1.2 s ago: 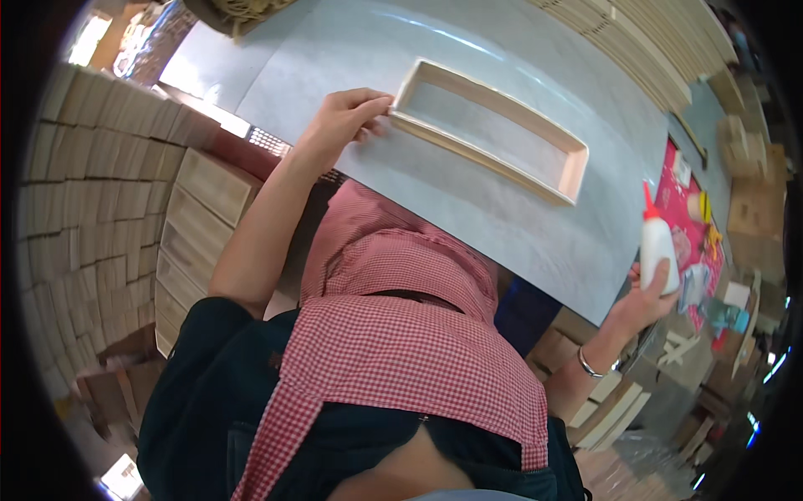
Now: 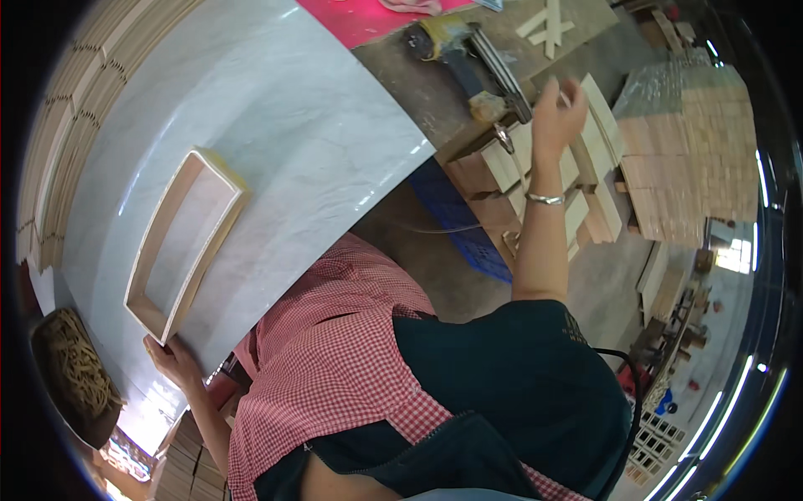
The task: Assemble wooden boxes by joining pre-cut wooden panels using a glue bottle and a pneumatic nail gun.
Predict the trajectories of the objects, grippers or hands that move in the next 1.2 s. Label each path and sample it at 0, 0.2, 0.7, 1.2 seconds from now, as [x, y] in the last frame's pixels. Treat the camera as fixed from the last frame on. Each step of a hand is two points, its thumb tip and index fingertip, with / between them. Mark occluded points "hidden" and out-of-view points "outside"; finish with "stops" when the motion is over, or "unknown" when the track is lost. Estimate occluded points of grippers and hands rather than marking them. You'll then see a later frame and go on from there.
flat rectangular wooden panel: [565, 169] [565, 169] [580, 183] [192, 291]
left hand: [167, 333]/[156, 326] [164, 330]/[154, 323] [165, 327]/[159, 317] [154, 339]/[145, 313]
right hand: [543, 81]/[559, 83] [541, 164]/[555, 187] [552, 178]/[568, 196] [283, 258]/[215, 214]

